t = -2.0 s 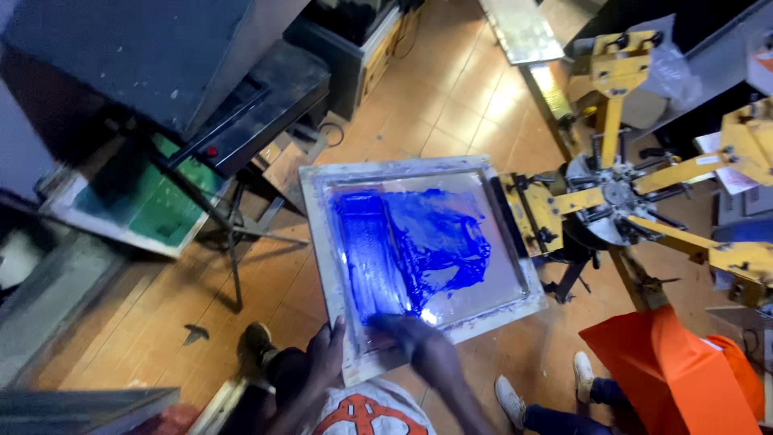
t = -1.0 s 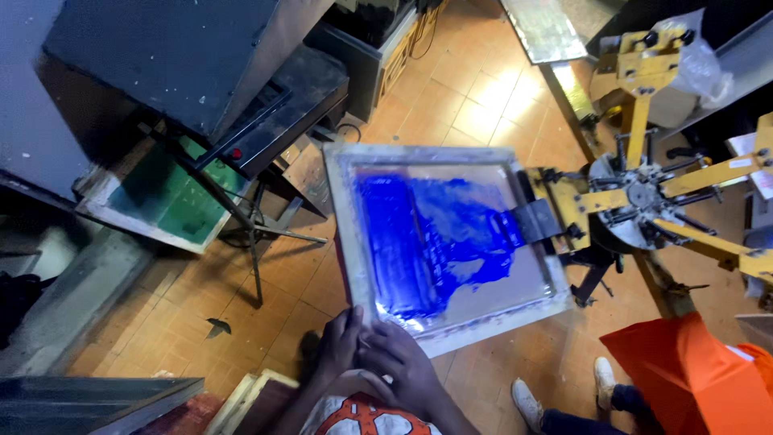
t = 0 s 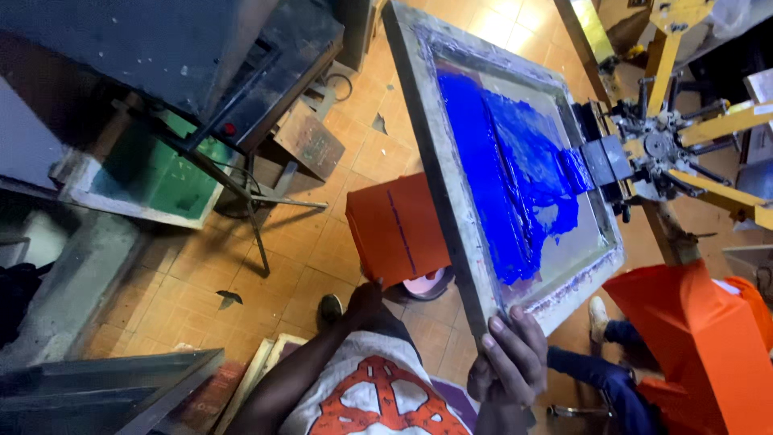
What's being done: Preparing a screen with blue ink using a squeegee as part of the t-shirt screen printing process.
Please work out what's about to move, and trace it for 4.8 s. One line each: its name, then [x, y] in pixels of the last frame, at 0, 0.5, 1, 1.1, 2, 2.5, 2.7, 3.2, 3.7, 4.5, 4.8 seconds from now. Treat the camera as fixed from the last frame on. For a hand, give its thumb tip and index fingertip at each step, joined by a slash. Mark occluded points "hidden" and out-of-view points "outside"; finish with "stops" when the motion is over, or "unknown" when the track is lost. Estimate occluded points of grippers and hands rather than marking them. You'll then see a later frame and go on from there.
screen printing frame with blue ink: [513, 187] [511, 197] [519, 209] [519, 209] [520, 218] [487, 219] [473, 228] [460, 238] [449, 233] [453, 231] [456, 230]
small dark squeegee: [601, 163] [601, 163] [601, 163] [601, 163] [601, 163] [601, 163] [601, 163] [601, 163] [601, 163] [459, 245] [387, 233]
orange garment: [396, 230] [380, 171] [629, 44] [629, 44] [629, 44] [629, 44] [629, 44] [629, 44] hidden hidden hidden
orange garment: [691, 344] [691, 344] [691, 344] [691, 344] [421, 308] [390, 264] hidden hidden hidden hidden hidden
yellow rotary printing press carousel: [657, 145] [679, 156] [727, 185] [727, 185] [714, 182] [707, 178] [664, 156] stops
left hand: [381, 287]/[379, 288] [357, 219]/[356, 217] [375, 269]/[378, 275] [372, 275]/[379, 276] [385, 273]/[385, 274] [374, 213]/[362, 199] [376, 229]/[369, 210] [358, 258]/[364, 257] [370, 277]/[359, 268] [368, 274]/[365, 279] [371, 275]/[371, 283]
right hand: [484, 361]/[485, 341] [476, 358]/[472, 339] [481, 356]/[473, 342] [483, 358]/[472, 342] [485, 371]/[482, 349] [427, 352]/[422, 345] [406, 354]/[400, 349] [386, 357]/[384, 344] [453, 253]/[453, 251] [443, 203]/[453, 204] [384, 193]/[386, 186]

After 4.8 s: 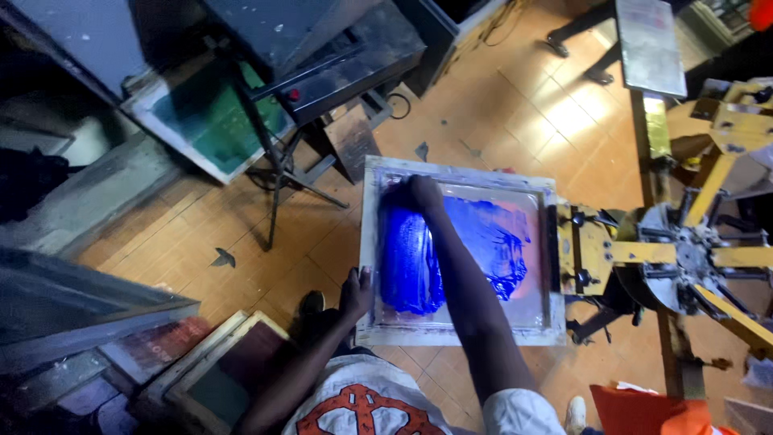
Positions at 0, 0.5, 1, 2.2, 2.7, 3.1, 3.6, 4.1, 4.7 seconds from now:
small dark squeegee: [402, 193] [343, 248] [383, 183] [370, 214] [369, 255] [364, 204] [366, 318] [397, 207] [405, 345]
left hand: [366, 266]/[363, 275] [364, 265]/[363, 273] [370, 265]/[366, 271] [367, 270]/[363, 274] [368, 269]/[362, 270] [367, 278]/[362, 268] [359, 267]/[355, 279] [374, 298]/[367, 321] [374, 302]/[372, 322]
right hand: [407, 193]/[411, 188] [394, 287]/[381, 280] [426, 210]/[415, 198] [410, 236]/[397, 224] [424, 255]/[416, 245] [414, 220]/[406, 209] [418, 309]/[402, 294] [435, 198]/[423, 184] [422, 335]/[413, 318]

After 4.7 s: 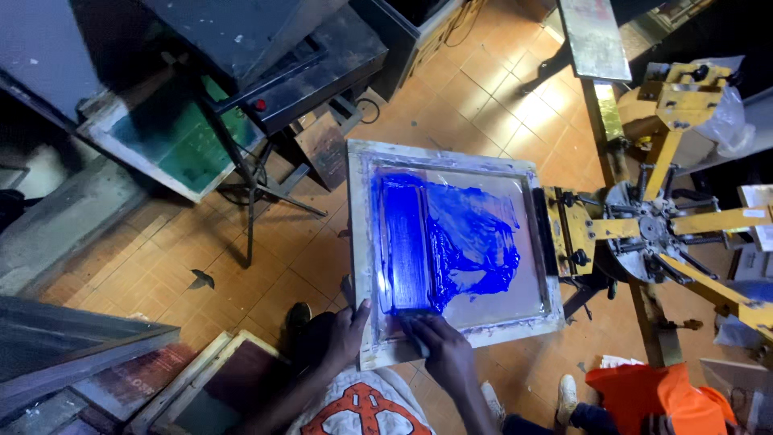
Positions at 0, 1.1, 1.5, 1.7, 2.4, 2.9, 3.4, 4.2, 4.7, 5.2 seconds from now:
screen printing frame with blue ink: [452, 251] [451, 256] [447, 257] [448, 257] [477, 232] [512, 196] [500, 194] [505, 189] [506, 197] [509, 195]
small dark squeegee: [411, 320] [455, 304] [526, 250] [535, 245] [597, 202] stops
orange garment: hidden hidden hidden hidden [364, 244] [395, 248] [383, 238] outside stops
orange garment: [652, 399] [652, 399] [652, 399] [652, 399] [652, 399] [652, 399] [652, 399] [652, 399] [652, 399] [392, 313]
yellow rotary printing press carousel: [652, 227] [652, 227] [652, 227] [652, 227] [652, 227] [652, 227] [651, 198] [676, 195] [676, 195] [677, 205]
left hand: [367, 302]/[367, 322] [371, 302]/[368, 322] [364, 302]/[364, 324] [364, 302]/[361, 323] [377, 297]/[375, 327] [365, 308]/[361, 305] [360, 280]/[356, 282] [358, 275]/[364, 281] [370, 296]/[371, 301] [361, 286]/[360, 292]
right hand: [417, 327]/[407, 311] [452, 297]/[441, 280] [521, 248]/[523, 234] [532, 233]/[536, 225] [379, 363]/[383, 340] [456, 356]/[456, 343] [436, 342]/[435, 330] [438, 333]/[440, 322] [437, 337]/[439, 320] [445, 342]/[446, 326]

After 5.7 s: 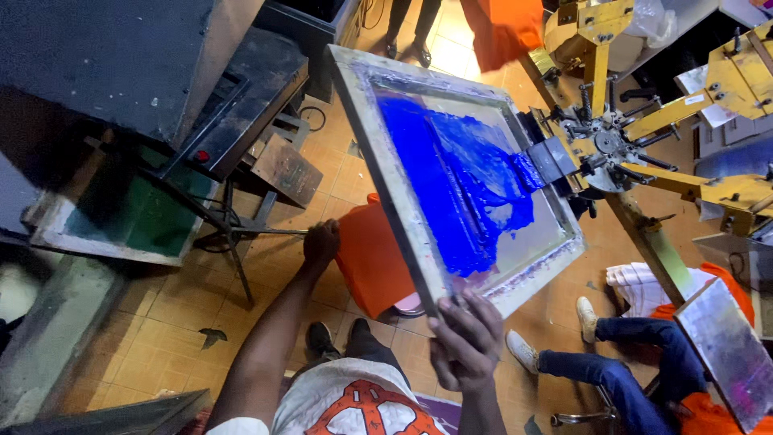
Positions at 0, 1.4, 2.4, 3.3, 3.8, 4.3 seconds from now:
screen printing frame with blue ink: [457, 184] [430, 237] [426, 239] [421, 234] stops
small dark squeegee: [547, 162] [547, 162] [418, 226] [359, 306] [333, 231] [363, 274]
left hand: [336, 224]/[333, 227] [339, 281]/[343, 286] [346, 279]/[348, 288] stops
right hand: [437, 339]/[436, 321] [370, 354]/[368, 344] [417, 205]/[428, 203] [401, 293]/[390, 287] [377, 223]/[358, 220] [409, 265]/[392, 255]

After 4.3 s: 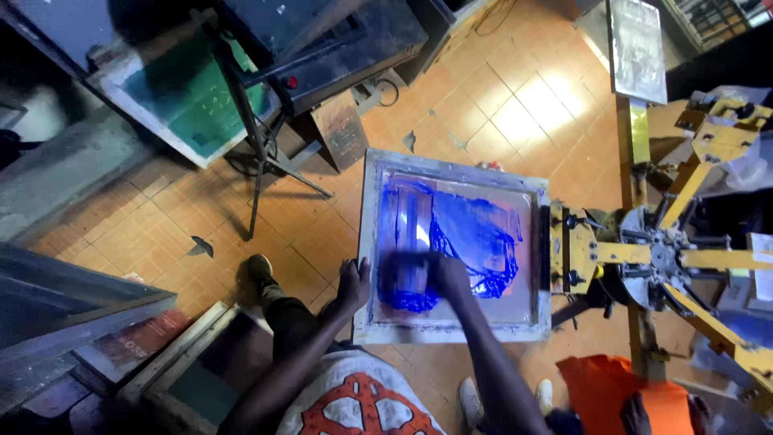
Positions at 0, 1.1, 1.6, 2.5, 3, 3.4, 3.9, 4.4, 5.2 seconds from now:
screen printing frame with blue ink: [455, 248] [457, 249] [453, 251] [455, 248] [458, 250] [476, 252] [474, 254] [474, 258] [467, 261]
small dark squeegee: [407, 265] [409, 212] [407, 285] [398, 260] [422, 265] [442, 193] [456, 322] [467, 202] [565, 271]
left hand: [368, 258]/[363, 266] [367, 252]/[359, 259] [365, 254]/[359, 262] [364, 255]/[359, 265] [360, 282]/[355, 294] [382, 307]/[372, 323] [381, 305]/[375, 316] [382, 309]/[376, 320] [378, 309]/[374, 313]
right hand: [428, 273]/[416, 256] [425, 217]/[415, 203] [414, 287]/[402, 272] [407, 258]/[396, 249] [434, 260]/[417, 244] [436, 187]/[430, 177] [428, 310]/[424, 293] [448, 205]/[437, 185] [532, 260]/[535, 260]

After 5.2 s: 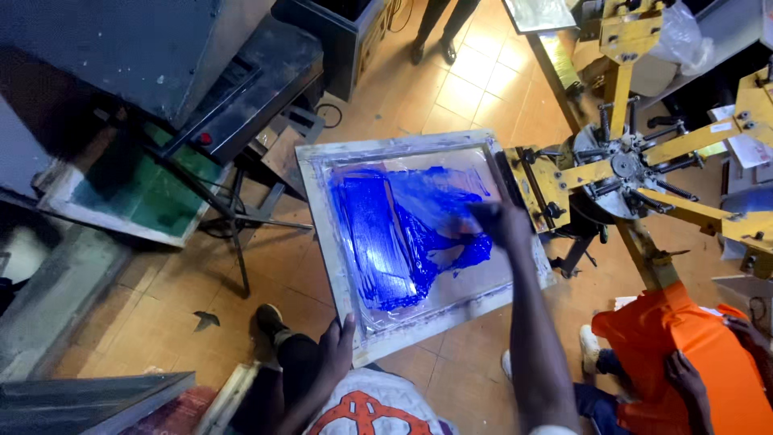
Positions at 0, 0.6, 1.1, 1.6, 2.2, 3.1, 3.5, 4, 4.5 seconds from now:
screen printing frame with blue ink: [420, 242] [428, 235] [456, 178] [444, 165] [442, 179] [436, 181] [434, 184] [439, 186] [443, 199]
small dark squeegee: [486, 217] [545, 164] stops
orange garment: hidden [320, 242] [359, 238] [357, 238] [355, 237] [351, 242] [349, 241] [349, 231] [336, 132]
yellow rotary printing press carousel: [624, 164] [624, 164] [624, 164] [624, 164] [624, 164] [624, 164] [624, 164] [618, 135] [629, 141]
left hand: [350, 316]/[353, 321] [343, 311]/[354, 328] [375, 291]/[380, 302] [344, 288]/[343, 297] [354, 292]/[353, 288] [360, 298]/[355, 280] [357, 297]/[356, 280] [345, 282]/[347, 272] [333, 241]/[336, 238]
right hand: [478, 219]/[483, 217] [404, 312]/[395, 284] [417, 351]/[417, 323] [409, 340]/[407, 316] [412, 339]/[404, 320] [395, 336]/[391, 312] [394, 336]/[389, 313] [401, 342]/[395, 320] [408, 352]/[399, 329]

